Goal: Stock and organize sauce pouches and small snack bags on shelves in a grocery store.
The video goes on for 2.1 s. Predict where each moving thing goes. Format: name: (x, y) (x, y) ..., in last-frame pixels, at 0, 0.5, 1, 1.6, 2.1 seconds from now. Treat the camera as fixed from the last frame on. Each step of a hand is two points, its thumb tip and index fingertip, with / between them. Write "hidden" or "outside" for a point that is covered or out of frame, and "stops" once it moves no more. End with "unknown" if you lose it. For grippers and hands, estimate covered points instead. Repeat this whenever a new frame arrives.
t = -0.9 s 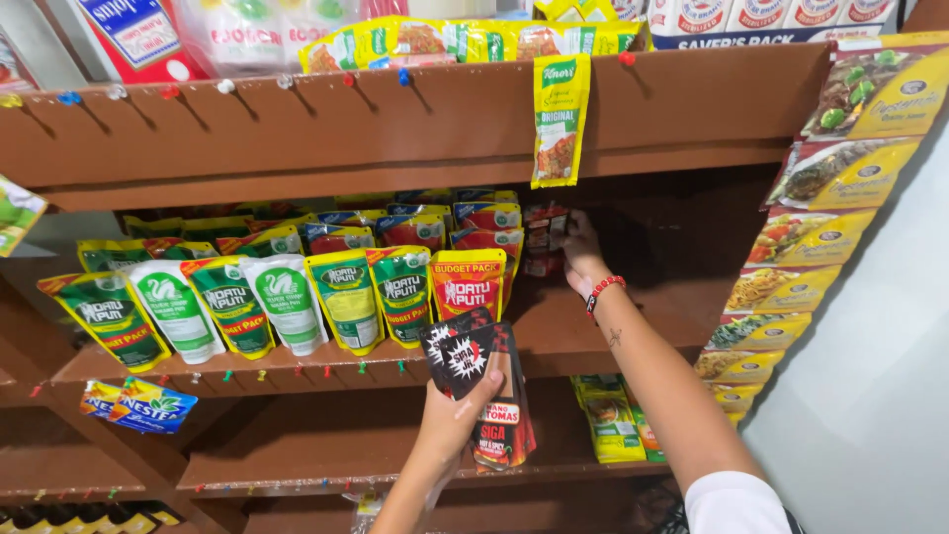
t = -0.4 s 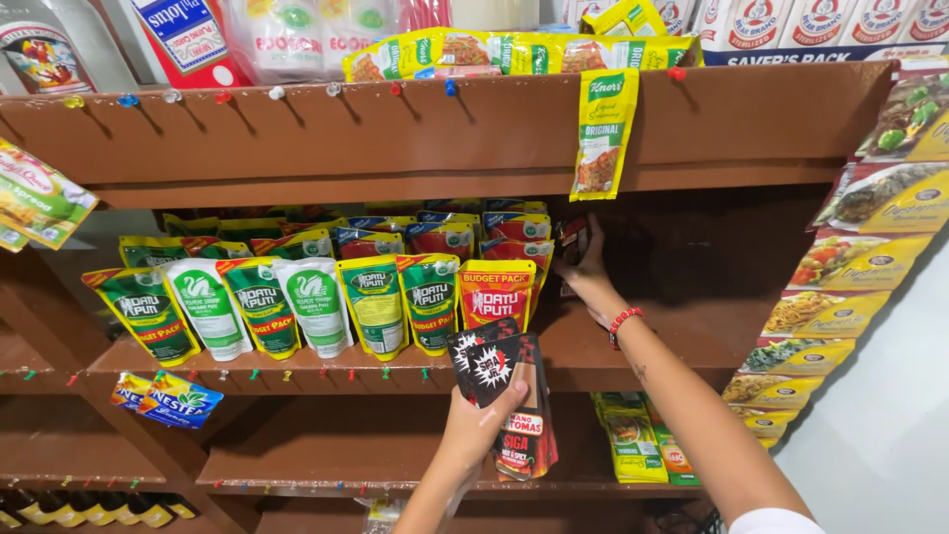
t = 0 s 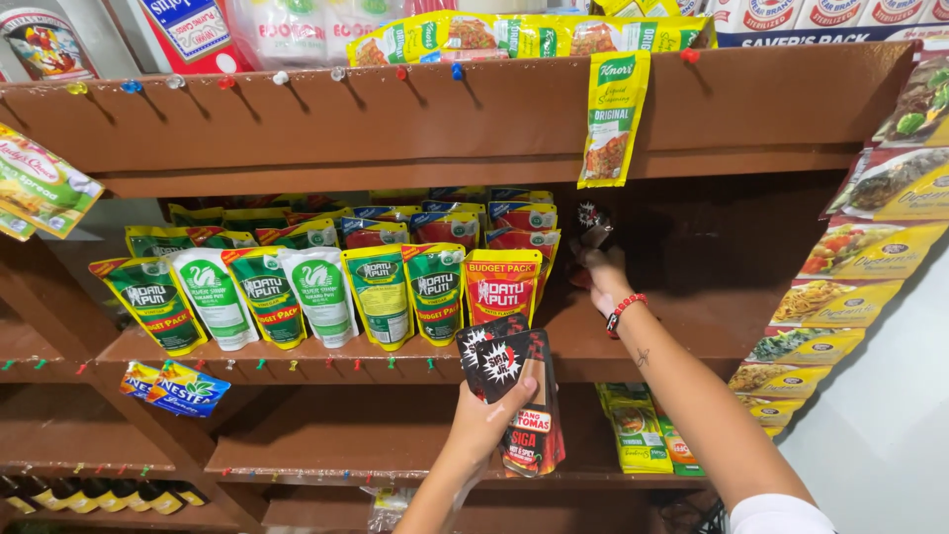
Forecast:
stack of black and red Mang Tomas sauce pouches: (513, 393) (510, 391) (526, 381) (517, 382) (489, 382)
black and red sauce pouch: (590, 240) (575, 244) (571, 245) (571, 245) hidden
black and red sauce pouch: hidden hidden hidden (585, 313) (563, 261)
left hand: (534, 381)/(534, 369) (529, 378)/(524, 368) (544, 369)/(539, 354) (531, 371)/(537, 362) (496, 366)/(508, 356)
right hand: (576, 249)/(578, 240) (583, 255)/(582, 229) (594, 283)/(595, 274) (611, 299)/(614, 295) (585, 264)/(590, 252)

